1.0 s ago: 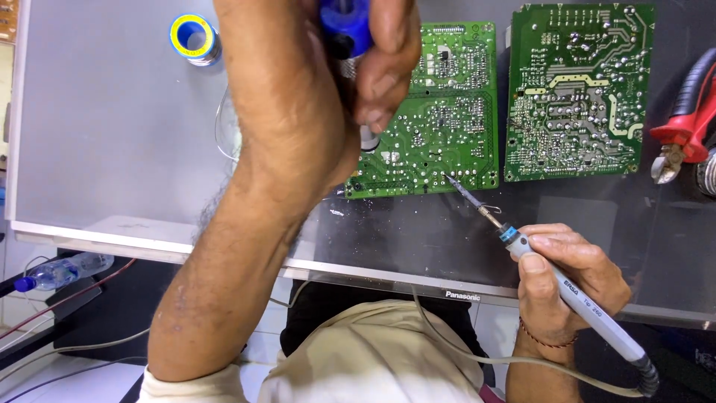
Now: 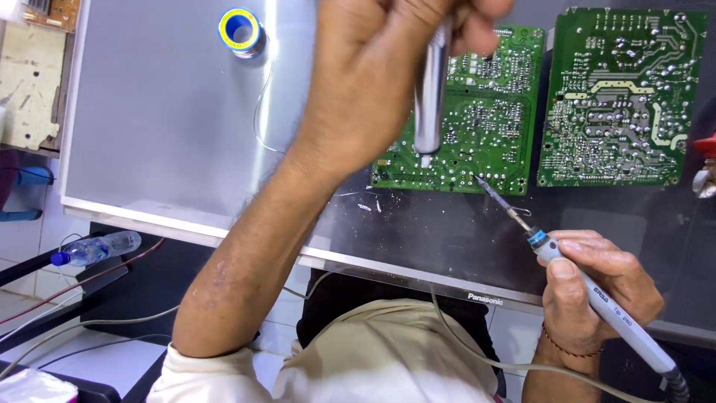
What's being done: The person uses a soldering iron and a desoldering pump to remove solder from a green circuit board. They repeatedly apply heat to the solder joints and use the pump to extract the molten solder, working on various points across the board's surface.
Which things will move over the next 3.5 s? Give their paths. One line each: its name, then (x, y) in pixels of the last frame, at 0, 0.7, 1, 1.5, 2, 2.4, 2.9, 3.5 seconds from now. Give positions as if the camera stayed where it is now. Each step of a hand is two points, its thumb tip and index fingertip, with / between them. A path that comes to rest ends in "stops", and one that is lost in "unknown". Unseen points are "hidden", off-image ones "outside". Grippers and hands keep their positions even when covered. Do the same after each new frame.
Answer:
blue and silver desoldering pump: (434, 62) (482, 61) (496, 67) (501, 73) (503, 79) (462, 64) (462, 58) (472, 63)
left hand: outside (529, 48)/(519, 0) (541, 65)/outside (546, 76)/outside (546, 85)/outside (484, 21)/(487, 33) (504, 45)/(480, 39) (519, 54)/(506, 27)

